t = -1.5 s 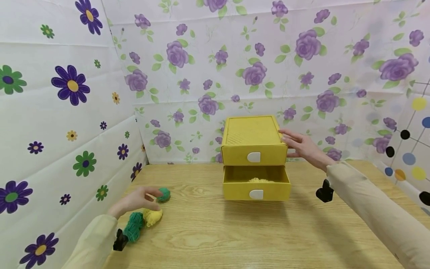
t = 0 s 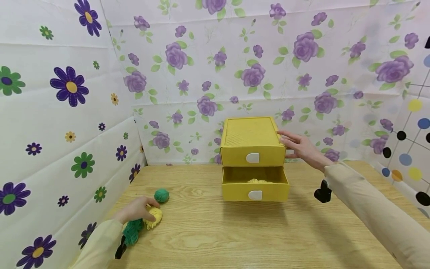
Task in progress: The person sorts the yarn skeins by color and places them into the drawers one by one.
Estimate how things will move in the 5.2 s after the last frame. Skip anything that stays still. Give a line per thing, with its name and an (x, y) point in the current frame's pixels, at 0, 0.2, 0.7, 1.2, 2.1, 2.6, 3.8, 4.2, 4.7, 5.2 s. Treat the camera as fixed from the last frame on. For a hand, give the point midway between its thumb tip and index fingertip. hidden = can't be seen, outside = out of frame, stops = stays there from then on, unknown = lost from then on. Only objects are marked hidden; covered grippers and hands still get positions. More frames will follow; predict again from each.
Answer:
yellow yarn skein: (154, 217) (154, 217) (157, 210) (160, 204) (168, 186) (174, 178) (192, 166) (199, 165) (209, 164) (221, 164)
left hand: (158, 212) (157, 211) (159, 204) (162, 198) (168, 179) (174, 172) (191, 162) (197, 161) (207, 159) (219, 159)

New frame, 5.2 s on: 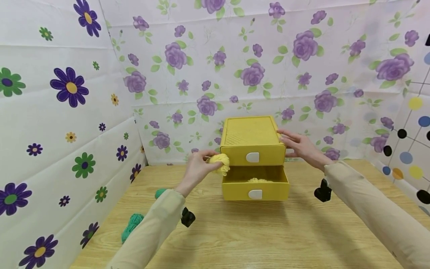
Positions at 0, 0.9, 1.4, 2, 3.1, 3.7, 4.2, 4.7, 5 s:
yellow yarn skein: (220, 164) (237, 170) (240, 174) stops
left hand: (219, 159) (236, 162) (234, 162) (235, 164) (243, 185) (245, 190) stops

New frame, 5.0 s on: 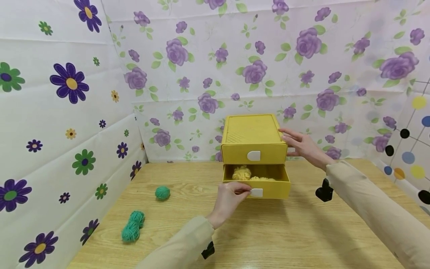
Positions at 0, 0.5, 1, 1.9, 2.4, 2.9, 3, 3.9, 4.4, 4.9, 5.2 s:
yellow drawer with white tab: (256, 185) (256, 183) (255, 179) (254, 173) stops
left hand: (248, 189) (248, 185) (247, 179) (246, 172) (244, 175) (245, 181) (245, 182) (245, 188) stops

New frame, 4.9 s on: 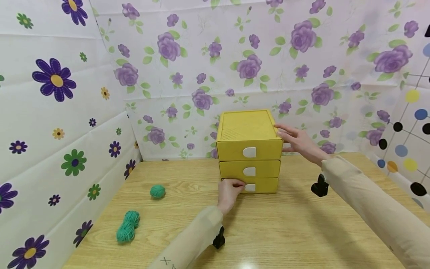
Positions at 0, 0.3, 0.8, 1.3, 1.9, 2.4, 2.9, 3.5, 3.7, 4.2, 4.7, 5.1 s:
yellow drawer with white tab: (249, 185) (250, 186) (250, 189) (251, 192) (251, 194) (252, 196) stops
left hand: (242, 184) (243, 186) (243, 190) (244, 194) (244, 198) (244, 202) (244, 204) (242, 205) (238, 204) (228, 195) (216, 184) (201, 176)

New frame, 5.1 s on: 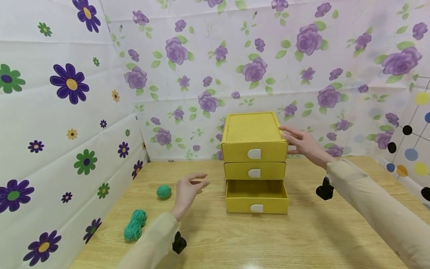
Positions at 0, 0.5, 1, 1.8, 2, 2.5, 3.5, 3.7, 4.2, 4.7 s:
small green yarn ball: (164, 192) (164, 192) (164, 192) (164, 192) (164, 192) (164, 192) (165, 193) (165, 192) (167, 190) (174, 184)
left hand: (206, 177) (190, 169) (174, 170) (164, 181) (163, 184) (161, 186) (165, 187) (165, 188) (165, 185) (172, 179)

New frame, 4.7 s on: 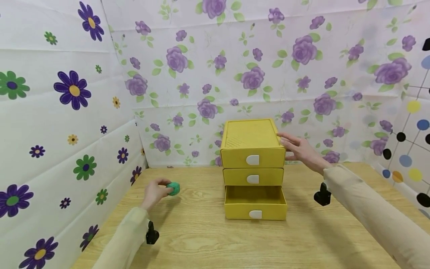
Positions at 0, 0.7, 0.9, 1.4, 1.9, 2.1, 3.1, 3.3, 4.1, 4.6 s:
small green yarn ball: (173, 188) (187, 180) (191, 180) (205, 182) (217, 182) (222, 183) (250, 184) (256, 186) (268, 187) (275, 200)
left hand: (171, 184) (184, 177) (188, 177) (200, 178) (211, 178) (216, 179) (244, 180) (250, 181) (263, 182) (265, 182)

